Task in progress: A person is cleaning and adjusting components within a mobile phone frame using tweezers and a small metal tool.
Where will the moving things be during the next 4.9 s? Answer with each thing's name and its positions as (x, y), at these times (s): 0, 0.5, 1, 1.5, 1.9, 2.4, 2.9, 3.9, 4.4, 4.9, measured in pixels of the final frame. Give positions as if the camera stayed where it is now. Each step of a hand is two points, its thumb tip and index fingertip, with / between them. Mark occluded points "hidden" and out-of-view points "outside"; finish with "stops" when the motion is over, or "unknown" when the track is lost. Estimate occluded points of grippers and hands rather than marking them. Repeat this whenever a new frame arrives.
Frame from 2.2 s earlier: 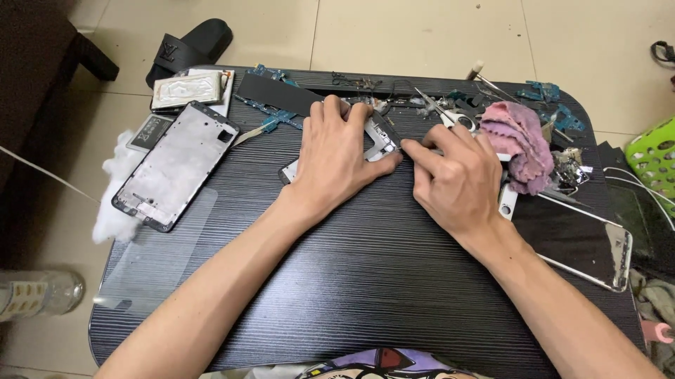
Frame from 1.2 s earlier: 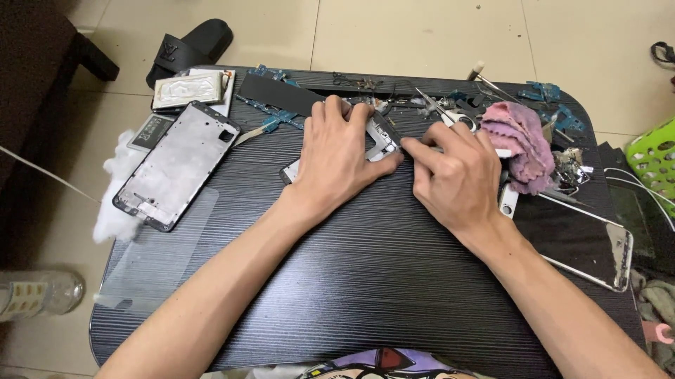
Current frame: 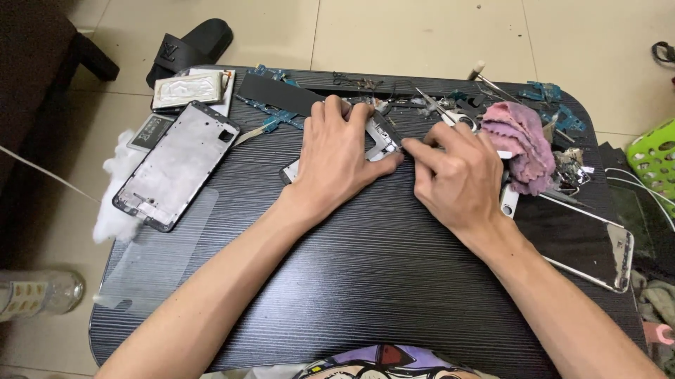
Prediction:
metal tweezers: (455, 151) (453, 152) (451, 151) (454, 155) (477, 130) (481, 146) (477, 145) stops
right hand: (422, 148)/(407, 150) (420, 150)/(406, 151) (420, 148)/(404, 149) (422, 154)/(406, 154) (451, 134)/(439, 127) (414, 143)/(419, 145) (406, 143)/(402, 142) (404, 149)/(398, 148) (406, 152)/(400, 152) (410, 151)/(398, 150)

